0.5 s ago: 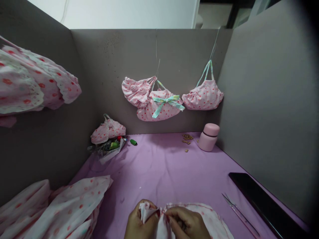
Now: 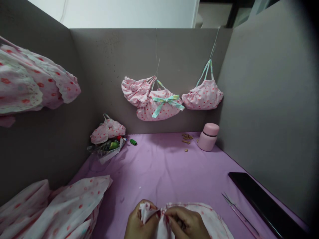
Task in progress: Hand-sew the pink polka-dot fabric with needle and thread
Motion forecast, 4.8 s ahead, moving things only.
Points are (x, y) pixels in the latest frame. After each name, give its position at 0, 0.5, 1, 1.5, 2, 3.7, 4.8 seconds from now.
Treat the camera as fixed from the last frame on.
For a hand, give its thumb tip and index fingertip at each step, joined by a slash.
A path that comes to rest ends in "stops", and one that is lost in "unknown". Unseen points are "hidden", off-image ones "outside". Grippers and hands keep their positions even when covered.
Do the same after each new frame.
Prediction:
pink polka-dot fabric piece: (192, 219) (192, 219) (191, 219) (192, 220) (192, 220) (195, 220) (183, 227)
right hand: (168, 216)/(162, 220) (169, 215)/(163, 223) (171, 215)/(165, 222) (170, 216)/(165, 224) (170, 217)/(164, 225) (170, 209)/(169, 216) (211, 206)/(222, 218)

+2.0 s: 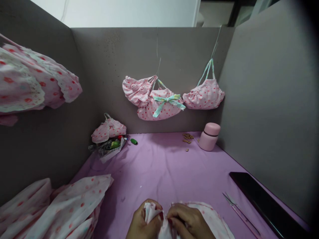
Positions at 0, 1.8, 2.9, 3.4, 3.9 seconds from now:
pink polka-dot fabric piece: (193, 219) (195, 219) (183, 223) (189, 210) (165, 204)
right hand: (171, 216)/(166, 225) (171, 208)/(171, 215) (212, 206)/(223, 218) (226, 182)/(227, 190) (172, 187)/(169, 193)

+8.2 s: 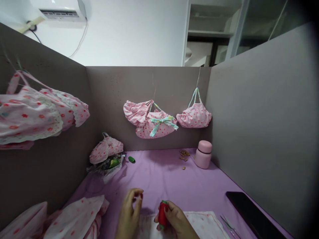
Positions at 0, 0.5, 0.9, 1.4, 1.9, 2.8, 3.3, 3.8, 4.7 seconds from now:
red thread spool: (162, 214) (165, 212) (161, 222) (166, 214) (165, 223) (182, 196) (193, 187) (193, 191) (193, 191)
left hand: (142, 196)/(143, 195) (129, 189)/(129, 185) (157, 206)/(159, 210) (150, 206)/(153, 198) (160, 217)/(163, 220) (120, 184)/(118, 187) (101, 185)/(99, 187) (148, 198)/(148, 203) (156, 207)/(154, 207)
right hand: (165, 207)/(161, 214) (165, 202)/(163, 210) (161, 208)/(159, 222) (158, 215)/(161, 212) (160, 226)/(155, 212) (182, 186)/(178, 191) (193, 183)/(193, 182) (173, 197)/(166, 189) (168, 204)/(165, 197)

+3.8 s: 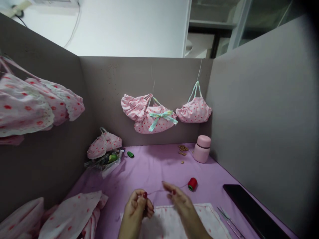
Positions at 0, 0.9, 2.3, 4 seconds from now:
left hand: (147, 192)/(146, 197) (154, 201)/(153, 200) (142, 207)/(146, 209) (159, 207)/(154, 209)
right hand: (172, 191)/(165, 183) (167, 198)/(164, 191) (156, 212)/(162, 217) (163, 202)/(162, 207)

